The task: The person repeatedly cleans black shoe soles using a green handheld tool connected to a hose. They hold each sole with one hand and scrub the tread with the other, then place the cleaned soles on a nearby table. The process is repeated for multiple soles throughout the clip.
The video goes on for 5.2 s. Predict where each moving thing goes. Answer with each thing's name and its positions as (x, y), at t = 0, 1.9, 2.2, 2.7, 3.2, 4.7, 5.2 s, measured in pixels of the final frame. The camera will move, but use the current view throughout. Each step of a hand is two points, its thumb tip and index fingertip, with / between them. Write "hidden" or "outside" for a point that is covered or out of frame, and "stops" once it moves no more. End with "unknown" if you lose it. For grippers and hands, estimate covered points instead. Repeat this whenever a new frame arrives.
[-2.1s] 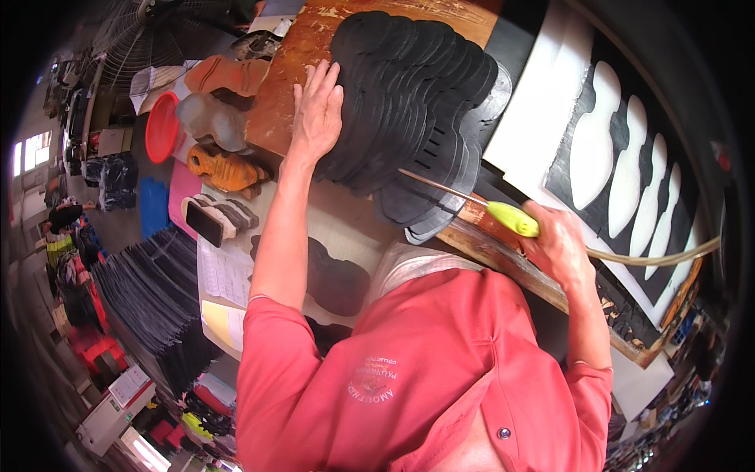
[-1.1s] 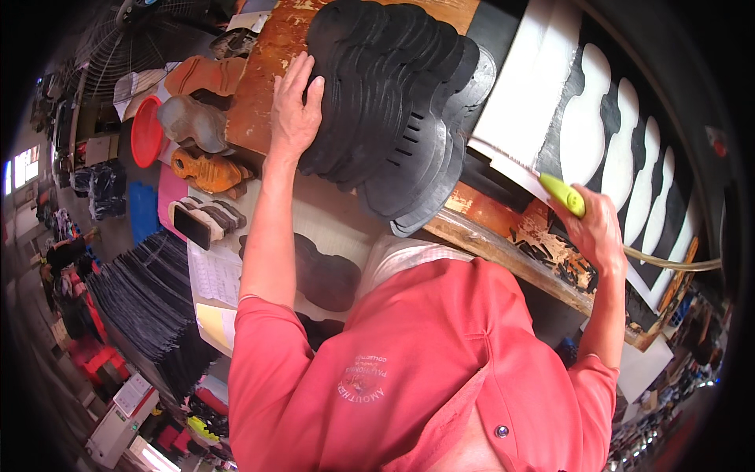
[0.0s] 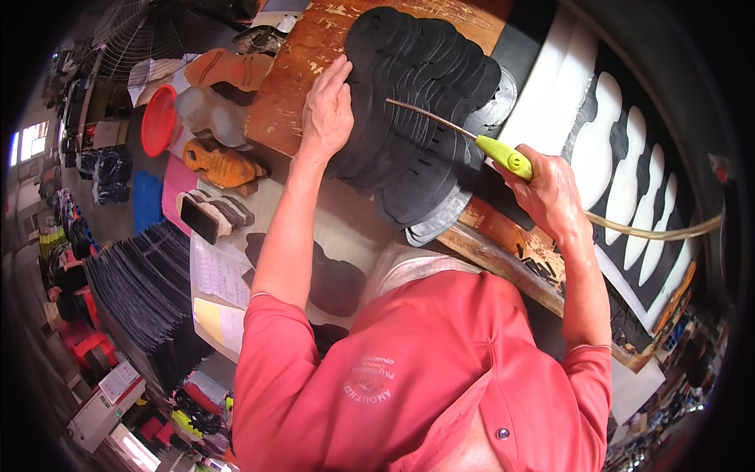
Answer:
green air gun with hose: (504, 157) (575, 248) (537, 227) (511, 162) (542, 88) (495, 6) (495, 6)
stack of black shoe soles: (415, 118) (406, 120) (404, 117) (409, 112) (414, 120) (410, 102) (414, 83)
left hand: (345, 85)/(348, 63) (349, 83)/(342, 58) (345, 81)/(338, 60) (351, 75)/(344, 53) (353, 71)/(350, 49) (386, 131)/(392, 102) (368, 131)/(357, 63)
right hand: (508, 160)/(518, 158) (569, 252)/(580, 254) (537, 243)/(544, 229) (515, 169)/(527, 166) (535, 104)/(546, 101) (429, 141)/(429, 106) (428, 207)/(430, 162)

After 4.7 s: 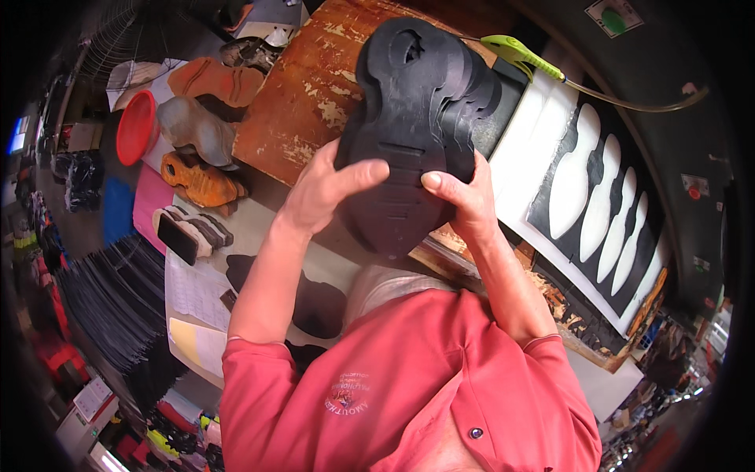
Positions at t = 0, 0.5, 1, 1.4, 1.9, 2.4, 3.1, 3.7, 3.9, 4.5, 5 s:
stack of black shoe soles: (410, 136) (413, 115) (373, 139) (381, 141) (368, 147) (354, 149) (388, 134) (316, 375) (285, 382) (278, 364) (267, 373)
stack of black shoe soles: (304, 301) (304, 301) (304, 301) (304, 301) (304, 301) (304, 301) (304, 301) (304, 301) (304, 301) (304, 301) (291, 273)
left hand: (391, 166)/(391, 133) (364, 160)/(360, 91) (344, 178)/(348, 105) (342, 181)/(325, 110) (339, 184)/(313, 114) (342, 180)/(307, 124) (382, 169)/(329, 128) (284, 370)/(263, 339) (236, 374)/(223, 358) (239, 339)/(236, 337) (259, 290)/(268, 279)
right hand: (429, 176)/(425, 138) (423, 237)/(425, 194) (428, 150)/(391, 81) (432, 164)/(433, 73) (424, 160)/(413, 98) (420, 153)/(400, 89) (439, 131)/(431, 78) (355, 368)/(345, 324) (314, 377)/(315, 343) (304, 374)/(305, 345) (273, 268)/(285, 243)

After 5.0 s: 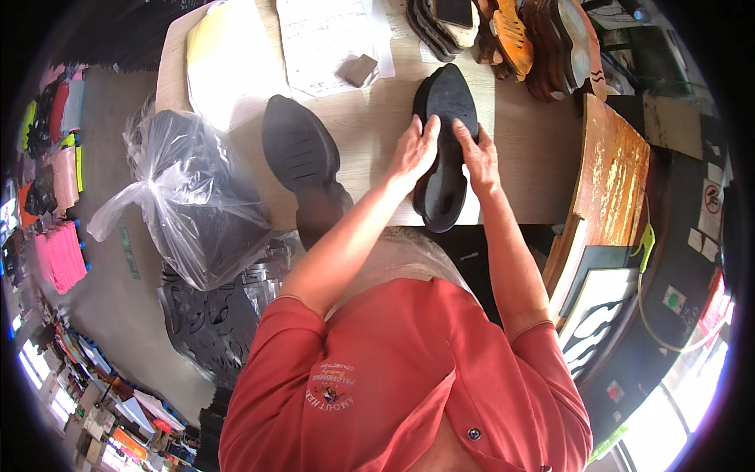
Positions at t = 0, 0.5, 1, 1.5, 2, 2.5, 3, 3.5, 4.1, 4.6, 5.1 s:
stack of black shoe soles: (445, 144) (448, 133) (450, 141) (447, 167) (498, 219) (612, 276) (587, 244) (584, 252) (583, 249) (582, 242) (585, 240)
left hand: (436, 115)/(412, 114) (458, 128)/(431, 115) (453, 116)/(440, 112) (431, 144)/(444, 139) (482, 180)/(498, 193) (638, 251)/(629, 254) (598, 248)/(605, 210) (595, 257)/(607, 216) (593, 250)/(608, 210) (592, 244)/(611, 206) (577, 248)/(609, 223)
right hand: (458, 125)/(464, 125) (468, 131)/(464, 124) (479, 132)/(467, 118) (456, 200)/(466, 155) (472, 275)/(530, 226) (608, 288)/(621, 286) (579, 254)/(585, 246) (576, 287)/(571, 287) (630, 258)/(642, 259) (586, 262)/(607, 261) (595, 272)/(608, 270)

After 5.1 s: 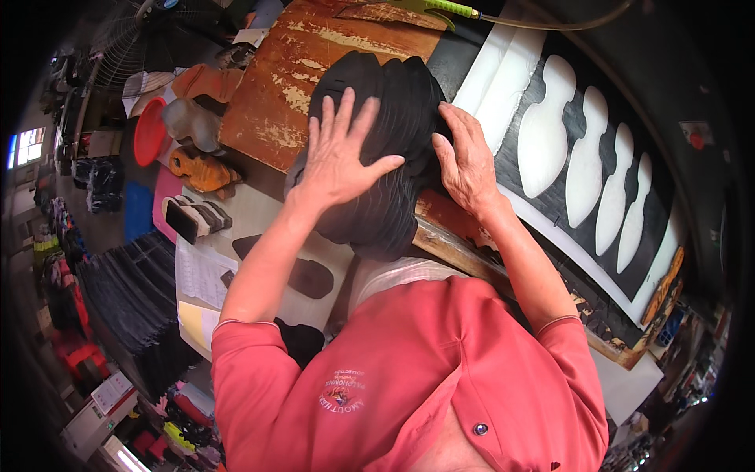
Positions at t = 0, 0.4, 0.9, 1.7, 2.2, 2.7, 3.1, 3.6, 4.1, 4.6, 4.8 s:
green air gun with hose: (439, 6) (439, 6) (439, 6) (431, 28) (481, 39) (555, 185) (546, 189) (505, 185) (466, 137) (527, 172) (538, 184)
stack of black shoe soles: (375, 156) (365, 150) (355, 146) (364, 138) (365, 136) (361, 135) (359, 143) (353, 142) (352, 142) (356, 143) (357, 147)
left hand: (393, 162)/(371, 98) (402, 163)/(390, 104) (394, 162)/(382, 106) (403, 145)/(389, 99) (404, 137)/(377, 88) (392, 136)/(366, 87) (369, 128)/(337, 83) (318, 101)/(300, 72) (300, 95)/(282, 72) (311, 97)/(290, 74) (322, 105)/(299, 77)
right hand: (435, 139)/(444, 109) (436, 135)/(444, 107) (437, 137)/(442, 110) (456, 46)/(464, 41) (486, 93)/(470, 68) (554, 208)/(557, 200) (545, 205)/(555, 198) (514, 196)/(524, 187) (480, 154)/(492, 150) (531, 192)/(539, 184) (539, 203)/(548, 195)

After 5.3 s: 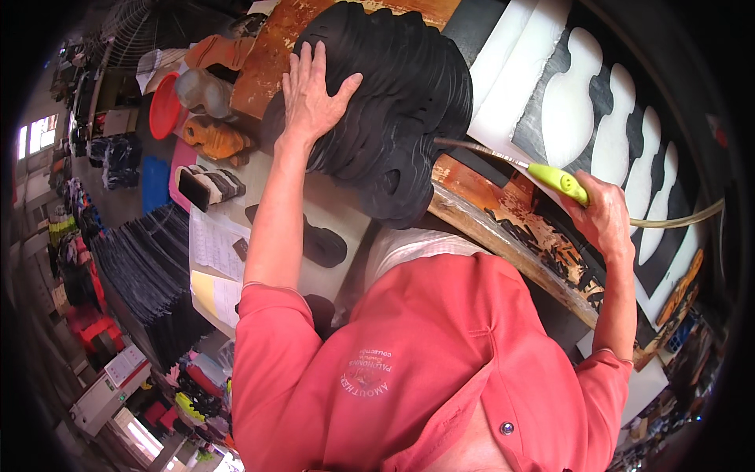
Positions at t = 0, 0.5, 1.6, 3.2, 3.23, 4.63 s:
green air gun with hose: (559, 183) (580, 179) (556, 196) (512, 122) (521, 124) (504, 205)
left hand: (359, 78)/(316, 44) (355, 76)/(317, 41) (342, 71)/(319, 43) (300, 52)/(291, 32) stops
right hand: (571, 189)/(576, 179) (576, 201)/(586, 196) (561, 209)/(573, 202) (521, 140)/(531, 135) (528, 141)/(538, 137) (525, 215)/(533, 202)

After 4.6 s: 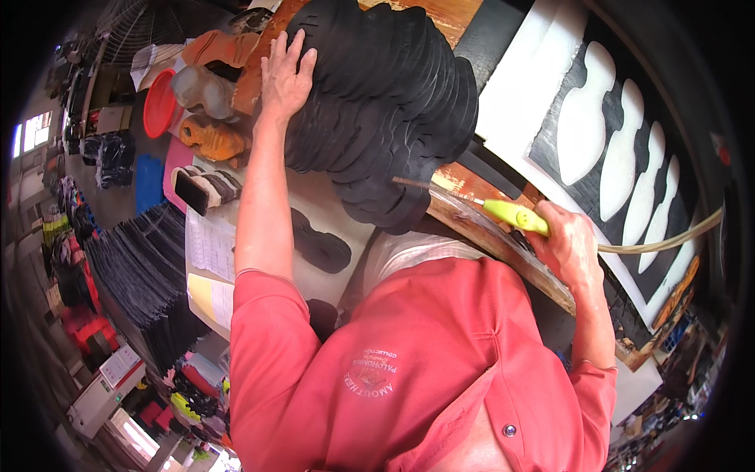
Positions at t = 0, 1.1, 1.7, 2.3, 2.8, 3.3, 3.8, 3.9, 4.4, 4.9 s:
green air gun with hose: (516, 216) (487, 180) (464, 45) (470, 82) (541, 159) (563, 65) (491, 76) (491, 76) hidden hidden
stack of black shoe soles: (377, 112) (380, 112) (379, 110) (380, 118) (378, 118) (383, 117) (379, 116) (378, 115) (380, 103) (370, 87)
left hand: (312, 53)/(300, 30) (300, 51)/(300, 33) (314, 55)/(311, 30) (307, 52)/(306, 30) (308, 58)/(299, 33) (329, 66)/(317, 35) (317, 64)/(306, 40) (319, 68)/(305, 44) (329, 75)/(310, 57) (344, 77)/(333, 58)
right hand: (535, 226)/(544, 215) (509, 198)/(516, 184) (480, 67)/(490, 59) (489, 103)/(495, 95) (551, 178)/(555, 165) (562, 85)/(581, 82) (474, 197)/(468, 172) (458, 201)/(472, 168) (425, 107)/(431, 107) (385, 67)/(389, 59)

